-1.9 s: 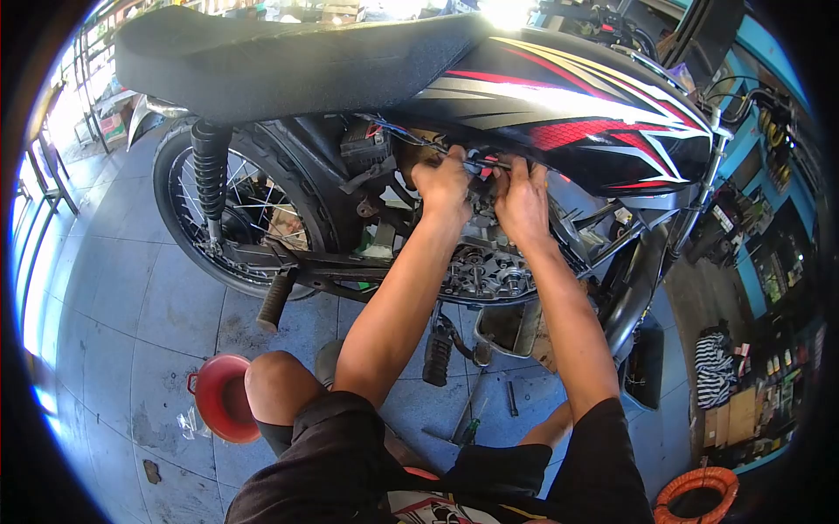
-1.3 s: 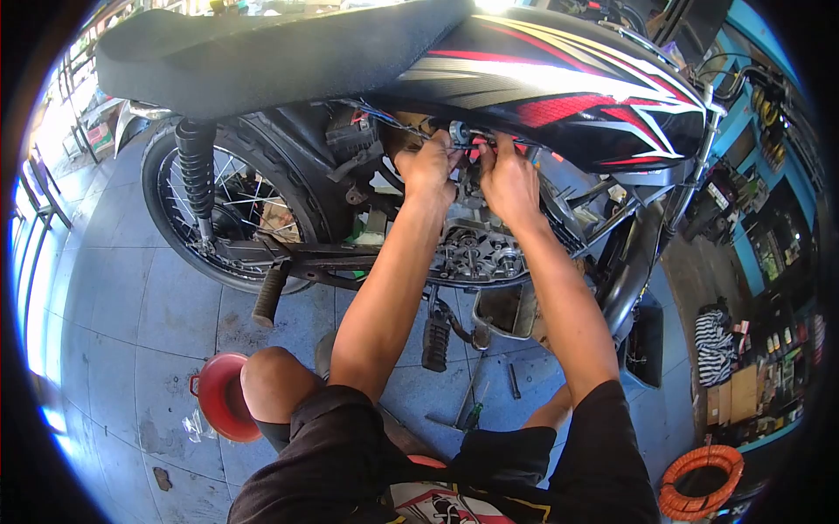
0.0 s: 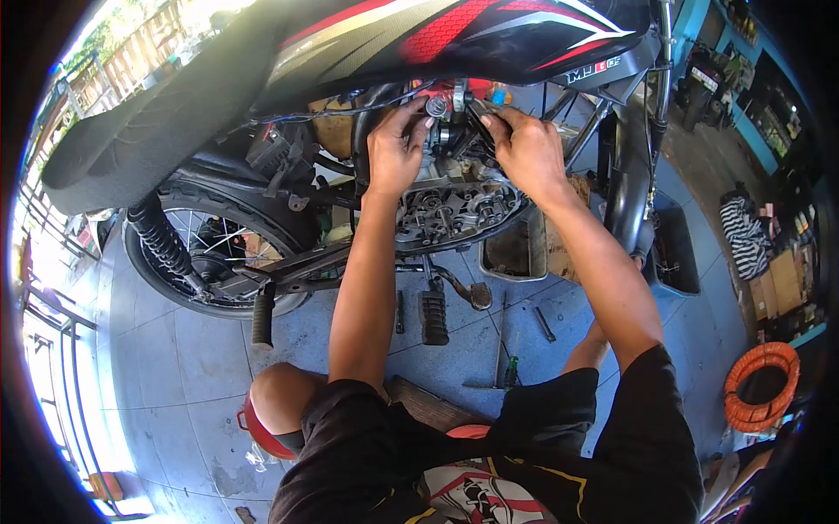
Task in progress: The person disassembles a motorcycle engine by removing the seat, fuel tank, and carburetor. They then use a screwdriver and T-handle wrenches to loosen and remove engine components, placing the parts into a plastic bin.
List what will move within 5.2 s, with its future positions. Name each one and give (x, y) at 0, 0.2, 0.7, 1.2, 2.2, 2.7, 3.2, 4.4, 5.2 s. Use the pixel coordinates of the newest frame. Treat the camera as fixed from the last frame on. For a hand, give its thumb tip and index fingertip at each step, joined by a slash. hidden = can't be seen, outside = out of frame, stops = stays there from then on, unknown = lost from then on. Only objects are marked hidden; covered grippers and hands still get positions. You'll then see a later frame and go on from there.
carburetor throttle slide and cap with cable: (437, 107) (439, 101) (422, 101) (421, 104) (420, 109) (424, 101) (418, 111) (422, 104) (422, 105)
left hand: (426, 124)/(418, 99) (435, 118)/(425, 95) (433, 112)/(418, 93) (435, 107)/(416, 93) (431, 112)/(412, 104) (433, 110)/(414, 107) (438, 117)/(409, 96) (435, 111)/(414, 98) (431, 111)/(413, 103)
right hand: (488, 118)/(498, 128) (484, 111)/(495, 118) (472, 110)/(488, 116) (469, 103)/(481, 108) (465, 104)/(450, 80) (468, 104)/(447, 82) (451, 104)/(442, 82) (459, 105)/(442, 84) (462, 107)/(453, 89)

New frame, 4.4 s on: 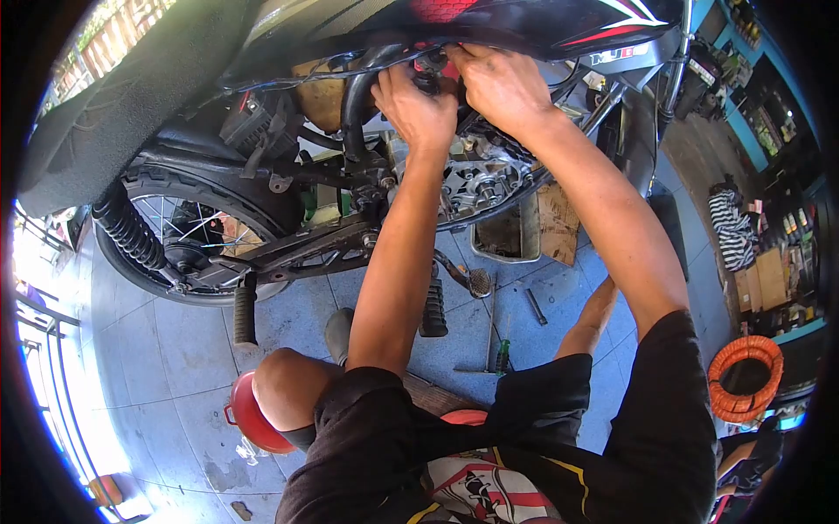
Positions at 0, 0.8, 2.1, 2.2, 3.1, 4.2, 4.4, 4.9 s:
carburetor throttle slide and cap with cable: (427, 72) (427, 73) (428, 74) (428, 83) (430, 81) (420, 91) stops
left hand: (441, 81)/(418, 65) (437, 80)/(417, 70) (439, 87)/(421, 61) (441, 88)/(420, 62) (443, 84)/(421, 64) (434, 93)/(418, 68) (426, 102)/(418, 70) (428, 101)/(417, 69)
right hand: (472, 75)/(453, 50) (475, 78)/(465, 57) (476, 86)/(460, 57) (512, 98)/(497, 61) (470, 85)/(481, 42) (425, 76)/(435, 63) (424, 86)/(432, 74) (419, 87)/(424, 80)

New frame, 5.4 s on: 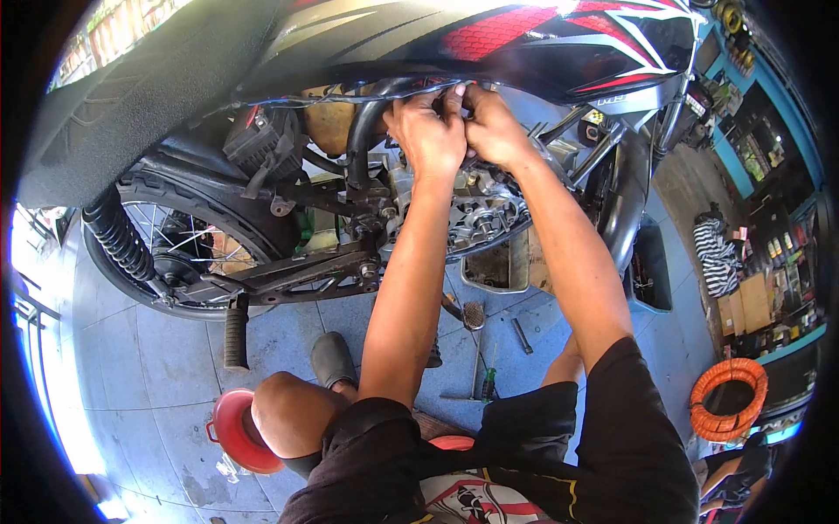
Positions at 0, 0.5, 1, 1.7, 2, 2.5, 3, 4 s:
carburetor throttle slide and cap with cable: (443, 107) (435, 114) (427, 121) stops
left hand: (460, 90)/(447, 83) (451, 93)/(448, 85) (431, 131)/(424, 105) (443, 120)/(421, 105) (444, 120)/(418, 104) (446, 127)/(413, 101) stops
right hand: (455, 115)/(447, 110) (453, 122)/(448, 101) (433, 120)/(436, 112) (432, 104)/(433, 109) (430, 113)/(438, 105) (427, 116)/(440, 106) stops

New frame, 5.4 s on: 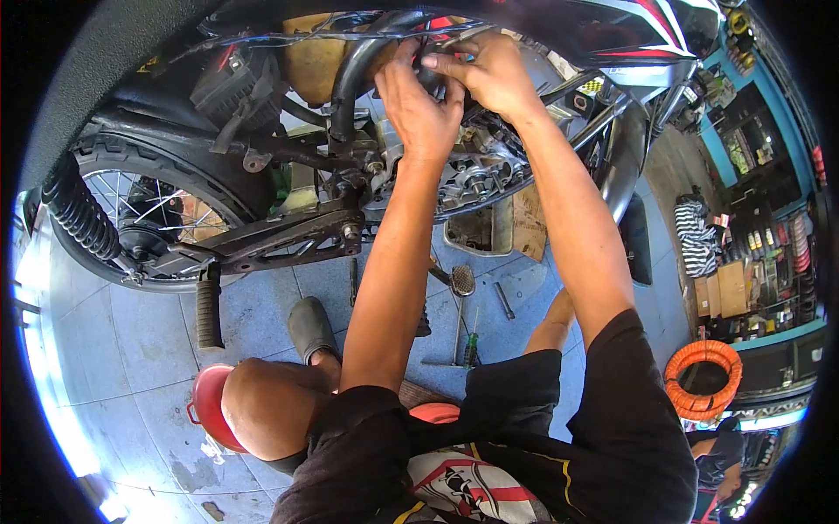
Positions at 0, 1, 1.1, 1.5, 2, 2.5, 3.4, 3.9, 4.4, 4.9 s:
left hand: (450, 74)/(420, 43) (449, 70)/(425, 49) (448, 70)/(422, 46) (452, 73)/(416, 42) (445, 70)/(408, 41) (455, 74)/(424, 42) (455, 72)/(435, 53) (449, 69)/(424, 49) (449, 67)/(424, 52) (452, 72)/(417, 43)
right hand: (433, 66)/(443, 51) (433, 55)/(436, 52) (430, 59)/(441, 50) (435, 66)/(445, 51) (428, 68)/(446, 56) (428, 70)/(438, 47) (440, 70)/(444, 55) (442, 48)/(443, 51) (434, 54)/(435, 53) (432, 61)/(434, 51)

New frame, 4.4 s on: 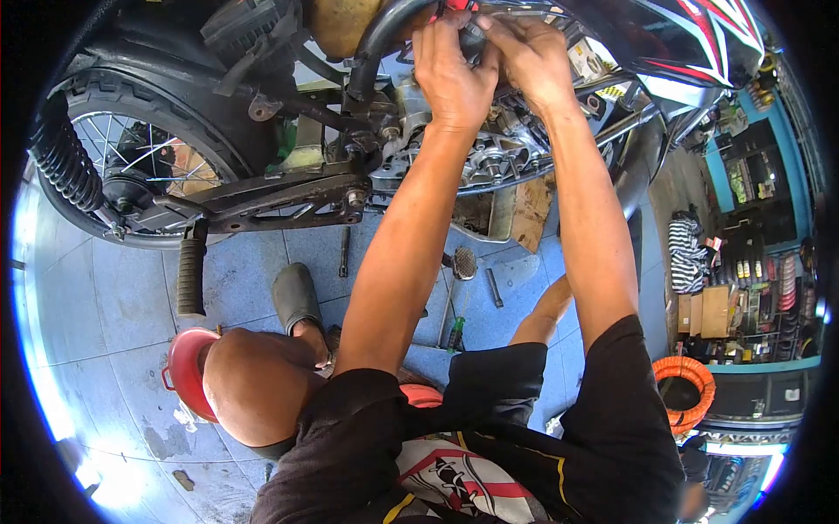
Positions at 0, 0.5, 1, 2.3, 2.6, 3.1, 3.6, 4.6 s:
carburetor throttle slide and cap with cable: (472, 41) (472, 44) (473, 44) (466, 44) (467, 43) (462, 40) (467, 41) (451, 40)
left hand: (492, 41)/(470, 19) (494, 46)/(465, 9) (493, 50)/(467, 9) (491, 50)/(460, 5) (486, 50)/(455, 9) (450, 52)/(446, 6) (442, 52)/(442, 16) (451, 50)/(447, 14)
right hand: (481, 24)/(479, 23) (478, 30)/(478, 22) (474, 33)/(477, 23) (469, 32)/(477, 21) (473, 40)/(471, 41) (462, 30)/(481, 18) (471, 35)/(474, 31) (472, 31)/(495, 30)

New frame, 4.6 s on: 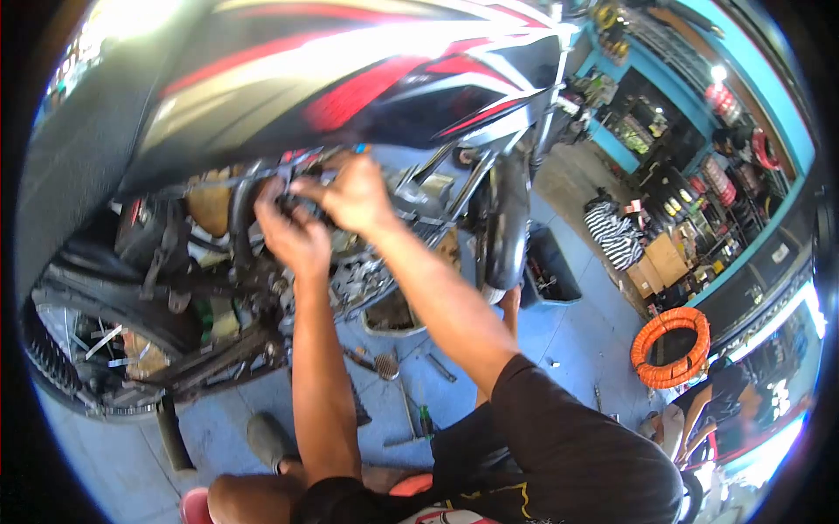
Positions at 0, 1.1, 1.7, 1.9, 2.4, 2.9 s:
carburetor throttle slide and cap with cable: (288, 199) (321, 193) hidden hidden hidden hidden
left hand: (291, 208)/(276, 180) (329, 184)/(298, 167) (326, 172)/(309, 160) (345, 154)/(335, 141) (331, 163)/(319, 145) unknown
right hand: (300, 184)/(321, 170) (348, 185)/(348, 172) (494, 269)/(492, 240) (569, 245)/(572, 213) (685, 29)/(691, 21) unknown

